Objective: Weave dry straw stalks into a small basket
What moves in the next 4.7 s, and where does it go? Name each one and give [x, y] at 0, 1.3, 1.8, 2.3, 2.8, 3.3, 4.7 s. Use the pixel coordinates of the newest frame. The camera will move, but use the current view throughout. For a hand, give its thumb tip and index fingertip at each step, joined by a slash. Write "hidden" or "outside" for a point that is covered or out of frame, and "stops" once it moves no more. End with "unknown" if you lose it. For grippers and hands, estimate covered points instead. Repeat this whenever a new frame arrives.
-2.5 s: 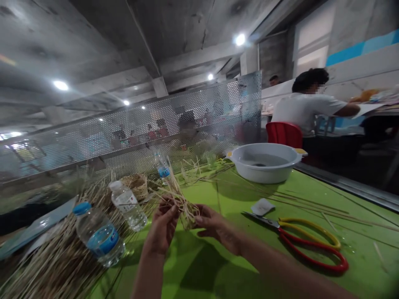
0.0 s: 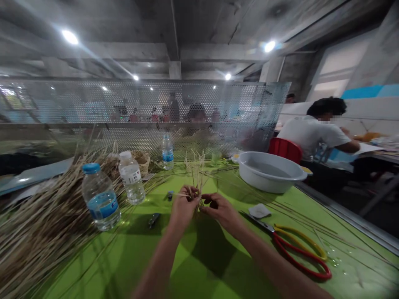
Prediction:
small woven straw basket in progress: [199, 202] [200, 216] [201, 216] [197, 211] stops
left hand: [199, 197]/[196, 192] [199, 218]/[197, 215] [201, 219]/[198, 216] [194, 208]/[188, 204] [200, 209]/[194, 208] [198, 210]/[197, 207] [196, 210]/[192, 196]
right hand: [201, 206]/[202, 199] [204, 227]/[197, 209] [204, 226]/[201, 213] [196, 220]/[198, 213] [198, 214]/[198, 221] [205, 214]/[207, 217] [201, 212]/[200, 216]

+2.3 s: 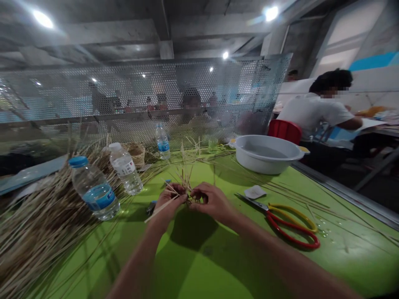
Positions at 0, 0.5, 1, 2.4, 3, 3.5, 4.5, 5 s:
small woven straw basket in progress: [191, 197] [192, 199] [193, 198] [192, 196] [194, 196] [195, 197] [186, 186] [188, 188]
left hand: [188, 195]/[182, 191] [193, 195]/[188, 194] [192, 196]/[191, 193] [190, 196]/[186, 183] [197, 192]/[196, 189] [197, 192]/[195, 192] [178, 175]/[182, 177] [182, 174]/[185, 180]
right hand: [190, 205]/[193, 199] [192, 200]/[193, 206] [200, 199]/[201, 202] [195, 198]/[194, 201] [196, 196]/[197, 201] [204, 192]/[203, 194] [191, 202]/[194, 176] [187, 209]/[194, 174]

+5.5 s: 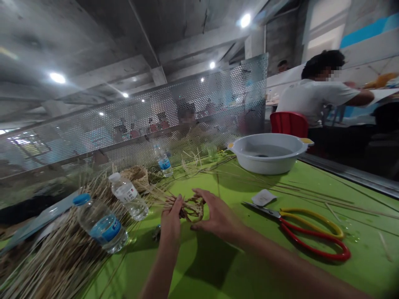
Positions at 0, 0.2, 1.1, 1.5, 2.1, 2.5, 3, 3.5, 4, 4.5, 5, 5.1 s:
small woven straw basket in progress: [192, 208] [192, 210] [206, 211] [207, 217] [207, 228] [196, 220] [195, 219] [203, 222] [204, 221] [207, 216] [203, 236] [203, 236]
right hand: [192, 226]/[194, 192] [194, 210]/[194, 201] [205, 197]/[208, 202] [204, 195]/[208, 200] [196, 207]/[197, 210] [199, 201]/[201, 199] [193, 218]/[192, 213] [198, 223]/[194, 215] [200, 214]/[202, 214] [206, 203]/[206, 202] [199, 221]/[195, 219] [199, 221]/[195, 220]

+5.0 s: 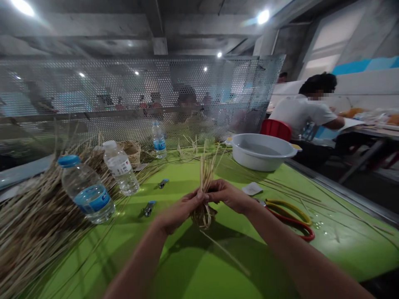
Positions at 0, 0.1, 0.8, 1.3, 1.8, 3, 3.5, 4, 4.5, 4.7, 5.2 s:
small woven straw basket in progress: [203, 213] [203, 213] [201, 207] [185, 193] [186, 193] [179, 188] [176, 188] stops
left hand: [205, 195]/[211, 190] [204, 193]/[212, 193] [200, 189]/[208, 193] [179, 177]/[193, 182] [179, 177]/[189, 183] [170, 174]/[180, 175] [166, 173]/[176, 174] [160, 172]/[170, 172] [158, 174]/[171, 178] stops
right hand: [203, 199]/[196, 197] [203, 199]/[196, 198] [206, 178]/[195, 178] [199, 192]/[195, 192] [210, 179]/[206, 181] [200, 199]/[209, 210] [195, 198]/[200, 210] [192, 201]/[196, 214] [193, 207]/[199, 222] [192, 209]/[196, 224] [190, 209]/[193, 224]

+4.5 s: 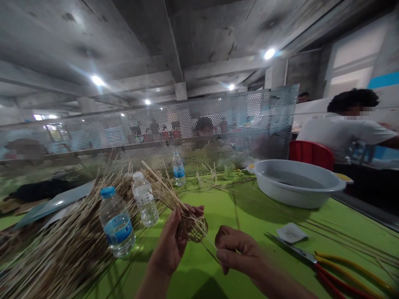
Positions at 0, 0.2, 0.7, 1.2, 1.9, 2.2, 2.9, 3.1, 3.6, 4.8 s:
small woven straw basket in progress: [195, 227] [195, 226] [194, 225] [194, 225] [195, 222] [195, 222] [198, 221] [198, 222] [200, 223] [212, 238]
left hand: [180, 208]/[192, 212] [179, 209]/[191, 212] [179, 208]/[191, 210] [179, 208]/[190, 211] [181, 205]/[191, 206] [181, 206]/[192, 206] [183, 207]/[195, 206] [183, 207]/[195, 205] [188, 210]/[200, 207] [207, 216]/[211, 211]
right hand: [217, 252]/[225, 275] [215, 255]/[222, 276] [213, 254]/[218, 275] [213, 250]/[216, 270] [213, 246]/[216, 266] [214, 244]/[216, 264] [214, 236]/[217, 256] [213, 237]/[217, 256] [214, 238]/[221, 257] [218, 229]/[230, 238]

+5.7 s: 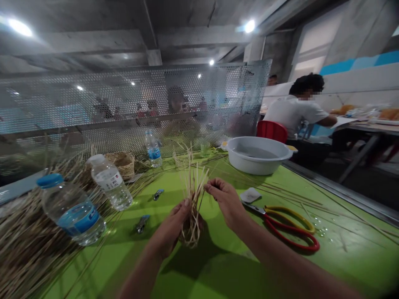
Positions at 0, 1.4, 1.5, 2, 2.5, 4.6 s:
small woven straw basket in progress: [192, 226] [184, 200] [184, 200] [189, 204] [188, 206] [188, 210]
left hand: [193, 201]/[199, 208] [191, 204]/[179, 182] [191, 205]/[184, 184] [196, 212]/[195, 192] [194, 216]/[195, 200] [190, 204]/[194, 203]
right hand: [203, 186]/[208, 191] [189, 216]/[187, 193] [191, 215]/[187, 195] [196, 200]/[191, 189] [195, 208]/[193, 202] [194, 204]/[191, 203]

